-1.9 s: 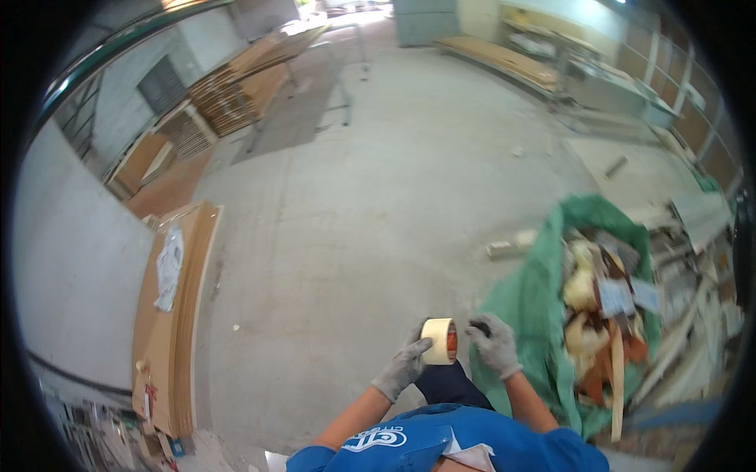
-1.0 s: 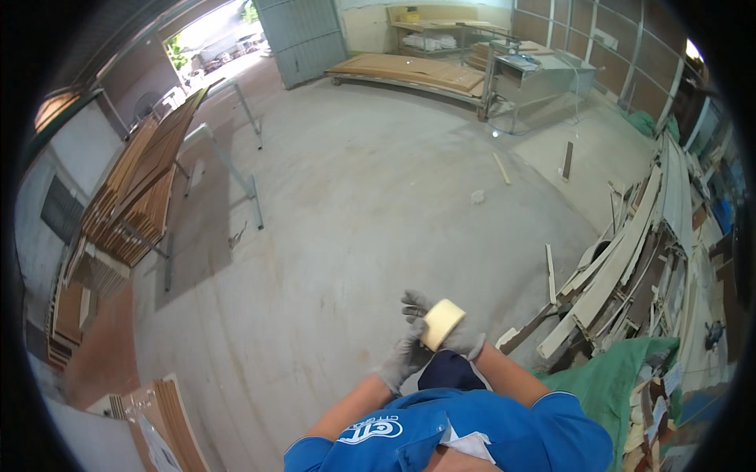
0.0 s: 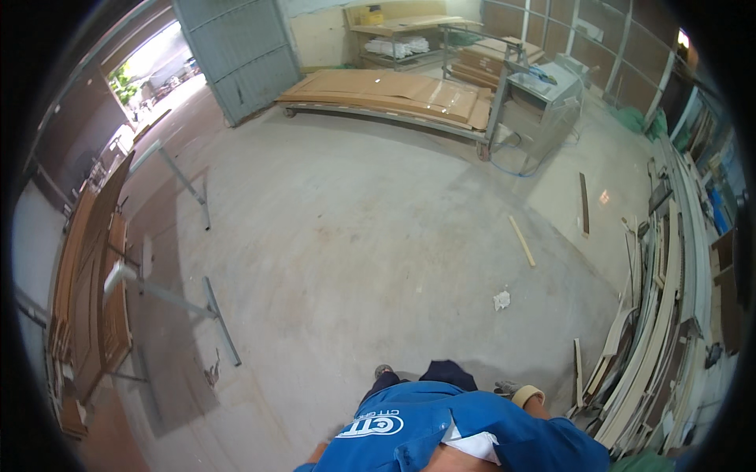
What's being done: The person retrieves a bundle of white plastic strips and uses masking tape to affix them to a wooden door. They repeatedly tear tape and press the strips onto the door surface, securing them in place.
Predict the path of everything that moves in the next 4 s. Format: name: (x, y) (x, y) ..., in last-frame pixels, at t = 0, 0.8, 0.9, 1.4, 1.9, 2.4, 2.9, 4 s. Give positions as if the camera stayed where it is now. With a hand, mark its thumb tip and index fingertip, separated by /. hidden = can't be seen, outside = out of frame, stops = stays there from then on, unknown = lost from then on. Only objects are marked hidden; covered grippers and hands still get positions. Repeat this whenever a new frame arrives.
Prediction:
roll of masking tape: (527, 396) (518, 182) (517, 175) (510, 127) (425, 107) (371, 87) (330, 76) (299, 70)
left hand: (347, 418)/(345, 426) (365, 256)/(365, 265) (363, 251)/(363, 260) (379, 108)/(376, 114) (360, 185)/(359, 190) (304, 123)/(302, 129) (299, 127)/(301, 132) (234, 111)/(235, 114)
right hand: (497, 394)/(497, 395) (499, 166)/(498, 173) (499, 156)/(498, 163) (495, 111)/(494, 115) (407, 114)/(408, 117) (362, 105)/(364, 107) (321, 82)/(320, 84) (294, 71)/(297, 73)

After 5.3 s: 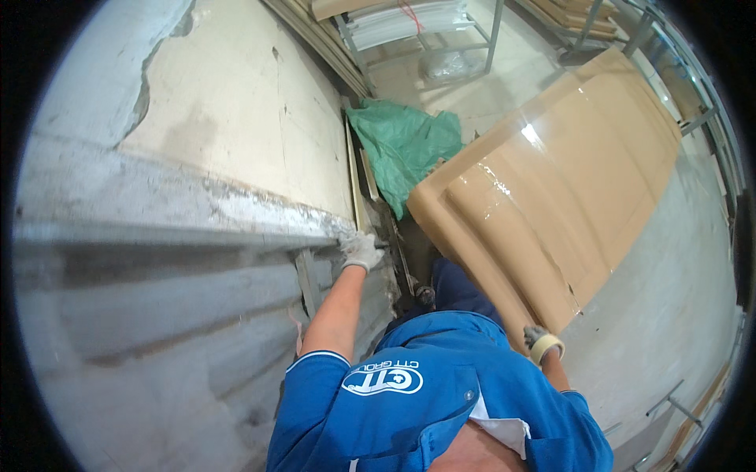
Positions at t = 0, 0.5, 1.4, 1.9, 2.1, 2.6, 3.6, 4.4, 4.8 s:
roll of masking tape: (546, 348) (559, 279) (486, 129) (477, 127) (477, 128) (465, 98) (295, 153) (319, 120) (369, 127)
large bundle of white strips tied with red string: (408, 21) (408, 21) (408, 21) (412, 34) (414, 36) (450, 33) (465, 34) (428, 58) (429, 55)
left hand: (377, 254)/(371, 245) (354, 260)/(351, 258) (410, 40)/(404, 38) (404, 19)/(398, 21) (399, 17)/(398, 19) (427, 18)/(424, 18) (464, 24)/(465, 28) (420, 66)/(421, 68) (431, 63)/(439, 56)
right hand: (526, 327)/(523, 333) (543, 244)/(540, 247) (466, 114)/(468, 121) (462, 117)/(464, 123) (465, 118)/(467, 124) (460, 82)/(462, 92) (316, 148)/(316, 160) (345, 115)/(350, 122) (389, 115)/(399, 122)

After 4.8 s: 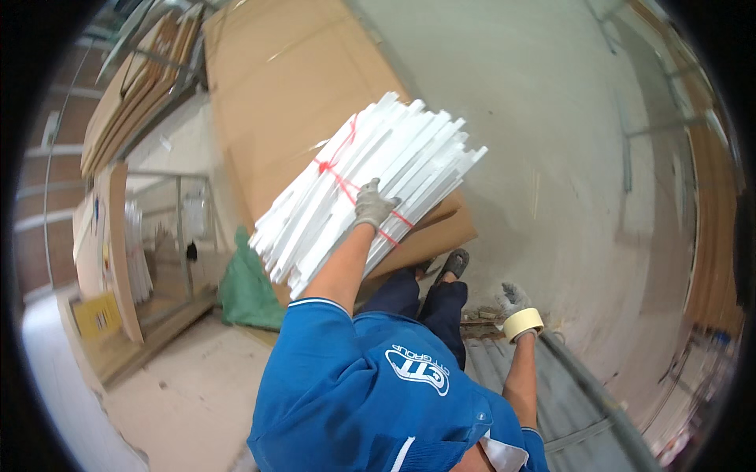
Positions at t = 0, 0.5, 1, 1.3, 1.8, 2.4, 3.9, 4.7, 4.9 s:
roll of masking tape: (522, 323) (477, 177) (448, 140) (451, 141) (488, 128) (629, 116) (501, 135) (425, 148) (407, 150)
large bundle of white strips tied with red string: (360, 191) (351, 190) (346, 191) (345, 191) (348, 184) stops
small bunch of white strips: hidden hidden hidden hidden (271, 281) (196, 300) (319, 219) (286, 233) (282, 238)
left hand: (398, 199)/(375, 178) (328, 221)/(306, 203) (323, 225)/(306, 203) (321, 226)/(308, 209) (282, 265)/(278, 253) (253, 330)/(242, 325) (344, 244)/(334, 236) (317, 253)/(317, 252) (315, 258)/(316, 256)
right hand: (498, 293)/(505, 282) (448, 180)/(431, 151) (438, 161)/(414, 141) (438, 158)/(419, 143) (469, 128)/(463, 124) (606, 111)/(595, 88) (478, 139)/(470, 135) (407, 151)/(380, 148) (398, 153)/(372, 148)

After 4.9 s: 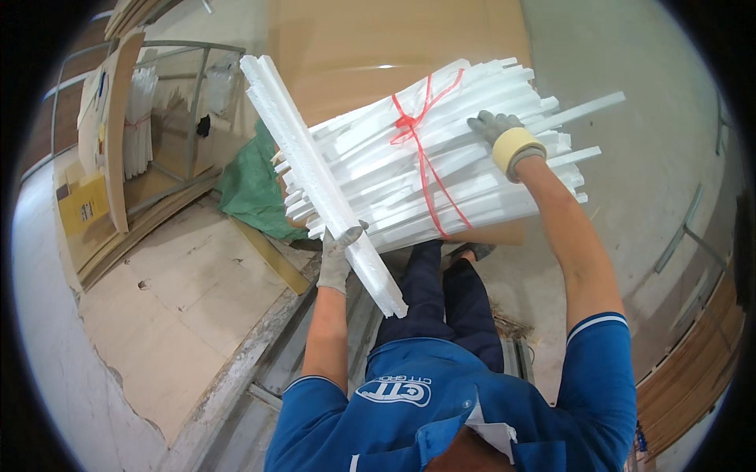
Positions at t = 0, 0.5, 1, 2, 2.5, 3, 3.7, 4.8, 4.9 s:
roll of masking tape: (516, 151) (590, 177) (560, 174) (551, 171) (590, 179) (628, 330) (628, 392) (720, 314) (728, 292)
small bunch of white strips: (323, 186) (319, 184) (326, 179) (325, 181) (330, 177) (342, 113) (688, 365) hidden hidden
white strip: hidden hidden hidden hidden (602, 156) (667, 192) (683, 368) hidden hidden
left hand: (357, 230)/(356, 220) (353, 226)/(348, 214) (359, 225)/(351, 210) (358, 224)/(351, 211) (359, 219)/(352, 204) (378, 195)/(370, 161) (656, 378)/(664, 361) (734, 303)/(736, 291) unknown
right hand: (505, 148)/(477, 121) (568, 162)/(542, 135) (544, 165)/(521, 139) (526, 163)/(512, 135) (561, 152)/(551, 138) (627, 307)/(638, 301) (653, 375)/(661, 363) (734, 300)/(735, 300) unknown

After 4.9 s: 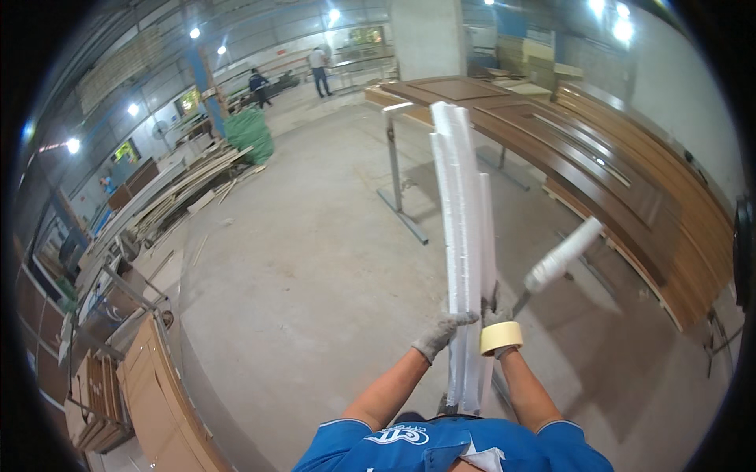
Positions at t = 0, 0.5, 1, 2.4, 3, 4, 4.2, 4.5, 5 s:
roll of masking tape: (501, 337) (483, 208) (596, 215) (572, 178) (594, 194) (610, 179) (603, 175) (611, 176) (609, 179)
small bunch of white strips: (461, 254) (370, 173) (450, 109) (494, 102) stops
white strip: (487, 254) (440, 143) (591, 211) (565, 196) (603, 214) stops
left hand: (472, 316)/(471, 303) (383, 222)/(390, 222) (438, 147)/(435, 127) (539, 150)/(550, 143) (592, 184)/(600, 178) (609, 163)/(609, 182) (605, 164)/(603, 182) (603, 166)/(610, 169) (605, 172)/(610, 173)
right hand: (480, 299)/(494, 282) (455, 177)/(461, 159) (577, 193)/(579, 178) (557, 166)/(564, 161) (596, 173)/(599, 175) (610, 183)/(629, 169) (603, 176)/(614, 167) (607, 183)/(617, 175) (605, 188)/(613, 176)

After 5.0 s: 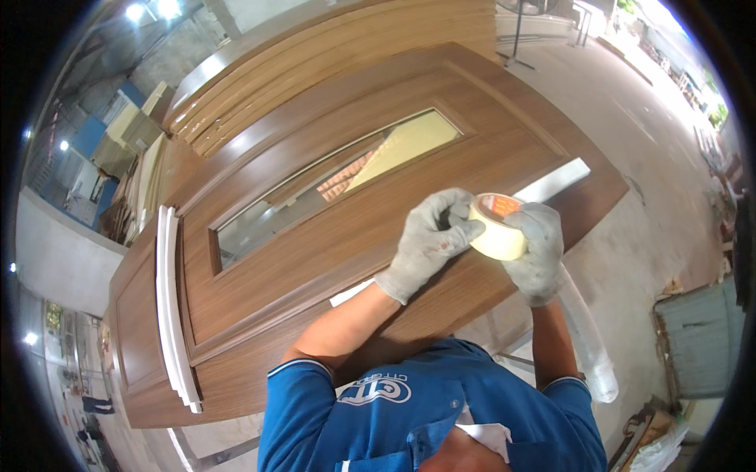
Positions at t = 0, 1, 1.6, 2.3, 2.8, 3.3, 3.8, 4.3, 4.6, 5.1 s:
roll of masking tape: (499, 225) (511, 252) (561, 324) (519, 317) (518, 321) (547, 330) (565, 290) (406, 355) (380, 359) (354, 385)
small bunch of white strips: (170, 313) (170, 313) (170, 313) (170, 313) (170, 313) (170, 313) (170, 313) (165, 327) stops
white strip: hidden hidden hidden hidden hidden hidden hidden (155, 311) (217, 351) (250, 351)
torn piece of masking tape: hidden hidden (519, 231) (500, 248) (483, 225) (485, 226) (483, 240) stops
left hand: (479, 225)/(473, 204) (486, 217)/(483, 217) (483, 166)/(480, 170) (487, 196)/(485, 176) (521, 276)/(515, 265) (517, 260)/(511, 248) (305, 220)/(279, 203) (171, 327)/(162, 322) (193, 378)/(190, 364) (229, 375)/(222, 366)
right hand: (494, 239)/(508, 219) (501, 278)/(524, 237) (548, 356)/(567, 317) (519, 316)/(528, 293) (526, 296)/(521, 294) (550, 330)/(553, 323) (583, 268)/(582, 265) (417, 340)/(420, 334) (389, 349)/(392, 339) (365, 379)/(367, 376)

